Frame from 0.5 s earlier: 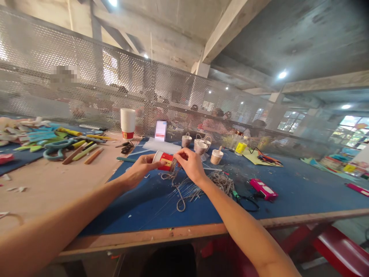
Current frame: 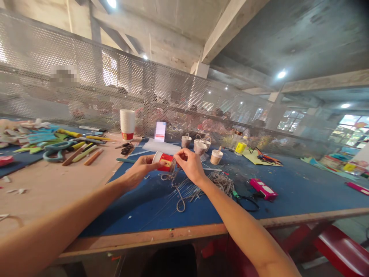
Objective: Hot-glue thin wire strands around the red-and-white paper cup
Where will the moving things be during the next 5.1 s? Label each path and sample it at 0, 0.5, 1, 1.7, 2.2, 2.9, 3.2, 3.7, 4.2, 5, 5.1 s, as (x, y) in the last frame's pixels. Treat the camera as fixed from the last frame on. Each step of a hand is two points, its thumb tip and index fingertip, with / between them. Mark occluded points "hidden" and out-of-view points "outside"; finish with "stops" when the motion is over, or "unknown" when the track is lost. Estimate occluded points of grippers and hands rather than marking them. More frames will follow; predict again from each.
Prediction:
red-and-white paper cup: (164, 161) (164, 161) (165, 162) (165, 163) (166, 162) (163, 162) (160, 156) stops
blue hot glue gun: hidden hidden hidden hidden hidden hidden hidden hidden (195, 172) (202, 153) (202, 149)
left hand: (167, 163)/(170, 161) (167, 163)/(170, 160) (168, 164)/(171, 162) (169, 166)/(171, 164) (167, 165)/(170, 165) (166, 159)/(168, 161) (161, 155)/(162, 156) stops
right hand: (175, 155)/(175, 158) (175, 155)/(176, 158) (175, 156)/(176, 159) (175, 157)/(176, 161) (178, 152)/(178, 157) (173, 157)/(174, 162) (175, 157)/(175, 159) (173, 166)/(171, 165) (199, 166)/(201, 171) (203, 159)/(201, 160) (201, 157)/(199, 157)

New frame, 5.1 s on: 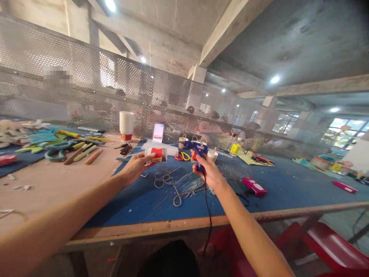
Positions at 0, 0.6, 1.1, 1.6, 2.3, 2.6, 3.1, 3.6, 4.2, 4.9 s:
blue hot glue gun: (198, 148) (186, 150) (180, 157) stops
right hand: (197, 156)/(195, 157) (178, 155)/(177, 159) (175, 163)/(176, 160) stops

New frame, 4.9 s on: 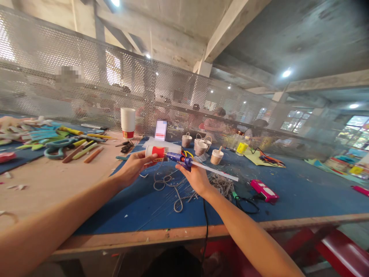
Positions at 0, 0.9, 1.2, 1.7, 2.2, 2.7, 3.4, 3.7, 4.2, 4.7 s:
red-and-white paper cup: (156, 153) (158, 154) (157, 154) (157, 153) (159, 153) (158, 157) (161, 160) stops
blue hot glue gun: (182, 159) (187, 156) (194, 154) (193, 165) (196, 167) (199, 168) stops
left hand: (159, 155)/(161, 155) (161, 156)/(162, 157) (159, 154)/(160, 155) (160, 156)/(159, 155) (162, 155)/(162, 154) (160, 157)/(161, 158) (163, 161)/(165, 161) stops
right hand: (177, 165)/(179, 160) (180, 161)/(181, 164) (187, 156)/(189, 162) (188, 167)/(199, 172) (174, 160)/(174, 167) (168, 160)/(169, 165) (172, 152)/(172, 154) (173, 153)/(173, 155) stops

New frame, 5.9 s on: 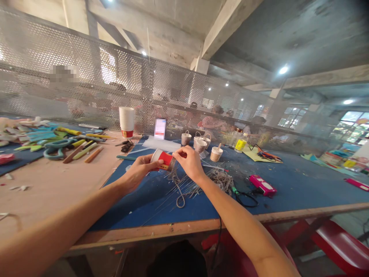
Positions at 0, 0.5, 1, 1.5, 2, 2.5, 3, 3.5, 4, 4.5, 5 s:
red-and-white paper cup: (164, 159) (164, 160) (165, 161) (163, 158) (160, 158) (158, 154) (157, 154) (157, 155) (157, 154) (154, 153) (154, 152)
blue hot glue gun: (200, 165) (200, 165) (200, 165) (200, 165) (200, 165) (195, 167) (195, 161) (196, 146) (186, 149) (178, 159) (178, 160)
left hand: (166, 161)/(166, 162) (166, 162)/(167, 163) (166, 163)/(168, 163) (164, 160)/(165, 159) (162, 156)/(163, 155) (160, 157)/(159, 155) (159, 157)/(159, 154) (159, 157)/(158, 156) (158, 155)/(158, 155) stops
right hand: (174, 153)/(175, 157) (173, 155)/(175, 158) (173, 153)/(175, 157) (175, 153)/(173, 158) (173, 162)/(174, 159) (197, 161)/(199, 164) (198, 166)/(202, 172) (192, 153)/(194, 152) (180, 155)/(179, 154) (173, 165)/(177, 166) (173, 166)/(177, 166)

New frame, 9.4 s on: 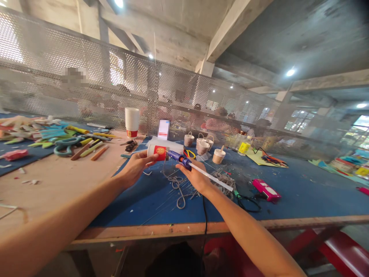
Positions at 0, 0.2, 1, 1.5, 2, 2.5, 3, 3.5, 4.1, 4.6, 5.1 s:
red-and-white paper cup: (159, 153) (159, 153) (157, 152) (158, 153) (160, 153) (160, 154) (163, 158) stops
blue hot glue gun: (182, 160) (182, 159) (192, 155) (189, 161) hidden hidden hidden hidden hidden hidden hidden
left hand: (161, 156)/(161, 155) (162, 157)/(162, 155) (159, 153)/(158, 153) (161, 153)/(161, 153) (161, 154)/(162, 153) (162, 154)/(163, 155) (164, 157)/(166, 158) (166, 159)/(167, 160) (167, 160)/(168, 159) stops
right hand: (177, 165)/(181, 166) (177, 165)/(181, 166) (189, 157)/(189, 162) (189, 164)/(196, 172) (176, 162)/(176, 162) (171, 158)/(171, 162) (173, 154)/(172, 156) (175, 153)/(174, 155) stops

